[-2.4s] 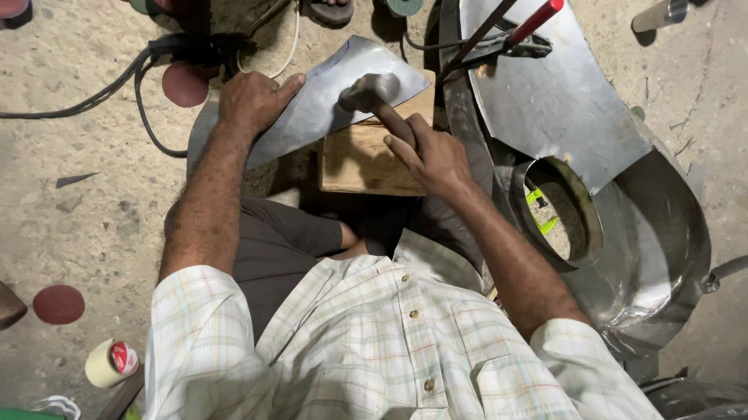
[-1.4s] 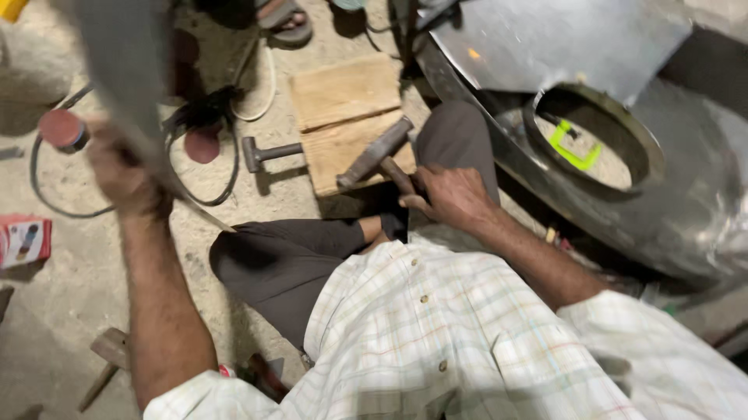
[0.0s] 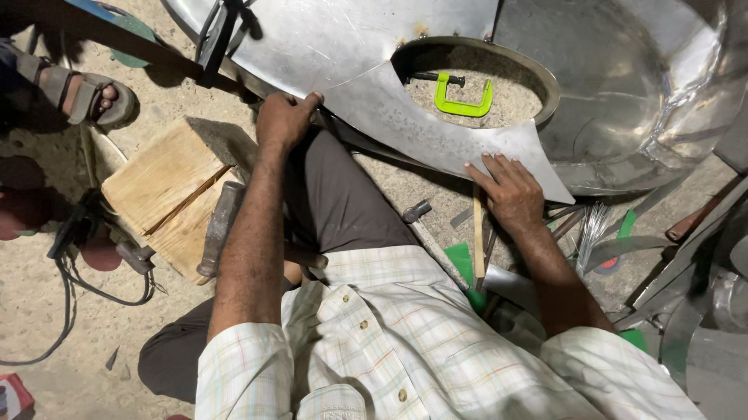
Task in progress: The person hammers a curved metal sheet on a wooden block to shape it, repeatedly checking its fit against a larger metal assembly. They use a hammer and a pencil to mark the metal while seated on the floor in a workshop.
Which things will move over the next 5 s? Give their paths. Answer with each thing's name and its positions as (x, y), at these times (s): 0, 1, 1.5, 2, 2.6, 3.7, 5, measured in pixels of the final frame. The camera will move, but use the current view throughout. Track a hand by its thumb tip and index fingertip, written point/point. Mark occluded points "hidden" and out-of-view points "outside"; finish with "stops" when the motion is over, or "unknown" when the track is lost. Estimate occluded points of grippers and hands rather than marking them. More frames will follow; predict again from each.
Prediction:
left hand: (326, 90)/(309, 118) (303, 106)/(305, 116) (302, 106)/(308, 113) (304, 108)/(302, 122) (311, 102)/(306, 112) (320, 101)/(316, 117) (309, 106)/(307, 116)
right hand: (491, 179)/(468, 164) (471, 185)/(463, 173) (470, 183)/(462, 172) (470, 182)/(464, 175) (467, 178)/(465, 169) (483, 186)/(474, 173) (476, 192)/(466, 179)

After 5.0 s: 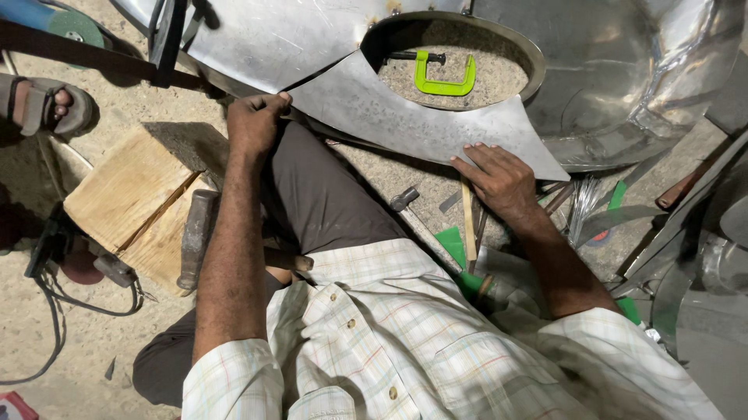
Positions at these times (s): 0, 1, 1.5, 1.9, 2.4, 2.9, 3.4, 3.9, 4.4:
curved metal sheet: (427, 128) (423, 132) (428, 134) (431, 133) stops
left hand: (286, 93)/(285, 104) (280, 98)/(281, 110) (287, 94)/(286, 104) (286, 90)/(285, 105) (291, 97)/(290, 111) (291, 110)/(288, 121) (286, 111)/(287, 120) (288, 101)/(291, 114) (287, 103)/(289, 116)
right hand: (466, 171)/(455, 158) (463, 174)/(450, 163) (465, 176)/(452, 165) (463, 174)/(451, 163) (466, 176)/(455, 164) (474, 185)/(462, 172) (467, 189)/(459, 176) (475, 183)/(458, 172) (475, 186)/(458, 172)

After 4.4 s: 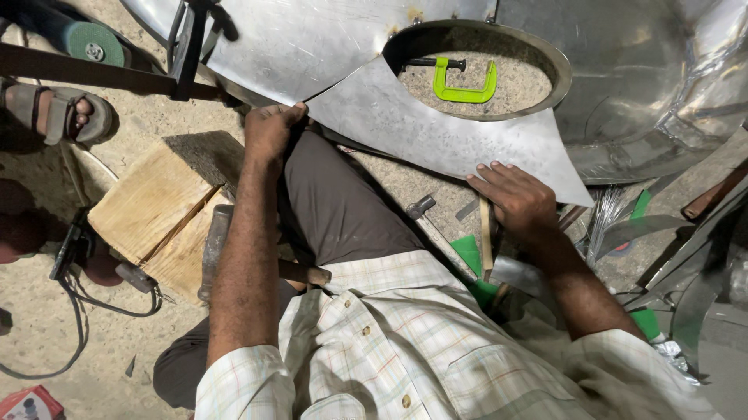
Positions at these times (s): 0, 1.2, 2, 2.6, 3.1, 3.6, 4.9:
left hand: (301, 105)/(303, 118) (307, 103)/(308, 116) (327, 96)/(326, 113) (324, 96)/(328, 114) (299, 81)/(318, 99) (289, 80)/(320, 101) (293, 94)/(300, 107)
right hand: (490, 191)/(473, 177) (476, 200)/(477, 179) (477, 179)/(469, 129) (477, 180)/(468, 135) (476, 178)/(468, 133) (479, 180)/(468, 134) (456, 185)/(437, 145)

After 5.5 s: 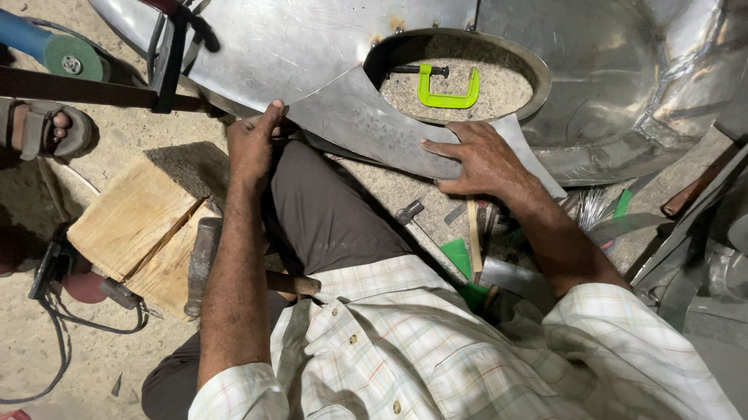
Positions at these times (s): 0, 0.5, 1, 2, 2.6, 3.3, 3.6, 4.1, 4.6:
curved metal sheet: (428, 145) (429, 143) (435, 144) (443, 139) (441, 139) (447, 135) (372, 151) (8, 309) (179, 244)
large steel hammer with wooden handle: (212, 270) (212, 270) (212, 270) (212, 270) (212, 270) (212, 270) (212, 270) (257, 204) (312, 151)
left hand: (279, 101)/(286, 118) (281, 102)/(290, 117) (290, 97)/(295, 123) (313, 116)/(308, 120) (313, 113)/(310, 121) (316, 126)/(306, 115) (332, 168)/(320, 152) outside/(53, 383) (155, 219)/(159, 247)
right hand: (444, 186)/(427, 148) (447, 185)/(429, 146) (453, 183)/(434, 142) (462, 185)/(446, 139) (465, 183)/(445, 139) (462, 178)/(453, 126) (411, 210)/(395, 156) (275, 228)/(246, 194) (347, 182)/(339, 167)

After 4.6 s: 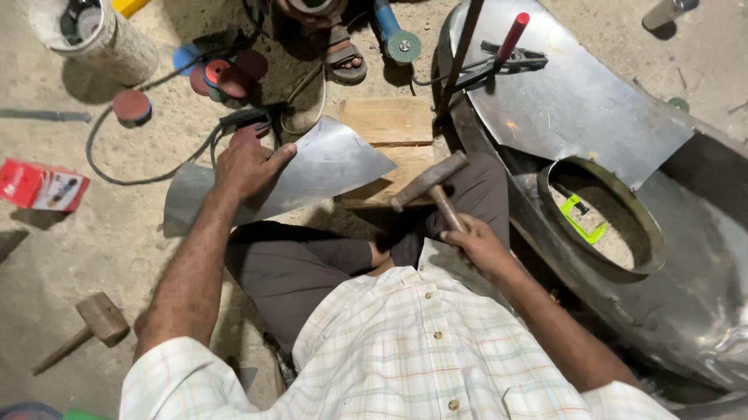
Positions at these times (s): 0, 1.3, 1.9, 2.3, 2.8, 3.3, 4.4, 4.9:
curved metal sheet: (286, 177) (333, 193) (328, 186) (276, 177) (283, 84) (400, 194) (517, 271) (524, 269)
large steel hammer with wooden handle: (437, 194) (415, 122) (441, 115) (432, 147) (383, 176) stops
left hand: (298, 148)/(269, 169) (357, 164)/(332, 179) (351, 157)/(326, 173) (297, 146)/(265, 165) outside/(301, 13) (413, 174)/(415, 188) (438, 174)/(426, 179) (440, 179)/(432, 184)
right hand: (439, 233)/(439, 221) (430, 167)/(446, 156) (446, 174)/(459, 164) (427, 207)/(429, 189) (608, 280)/(631, 253) (421, 274)/(429, 233) (510, 306)/(502, 275) (504, 305)/(516, 276)

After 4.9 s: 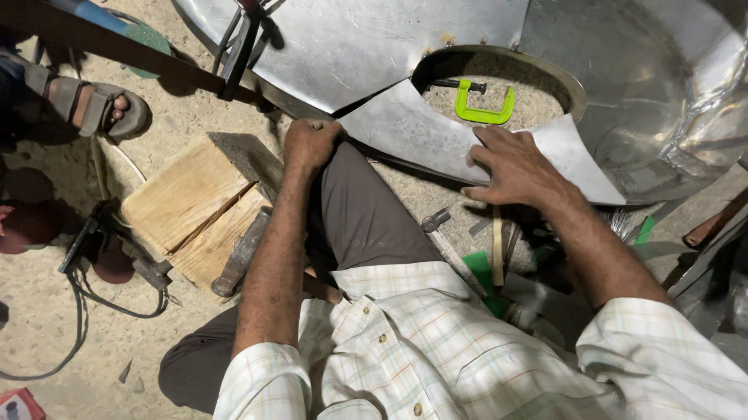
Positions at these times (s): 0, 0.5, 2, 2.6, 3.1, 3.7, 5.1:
curved metal sheet: (473, 154) (470, 163) (467, 163) (447, 165) (444, 161) (453, 164) (443, 163)
left hand: (340, 123)/(338, 130) (343, 117)/(345, 121) (335, 123)/(334, 122) (313, 125)/(316, 124) (305, 133)/(312, 128) (309, 141)/(312, 131) (297, 134)/(304, 135)
right hand: (474, 198)/(472, 161) (467, 203)/(453, 157) (466, 200)/(444, 160) (456, 202)/(431, 162) (456, 198)/(429, 160) (463, 201)/(435, 169) (449, 200)/(426, 169)

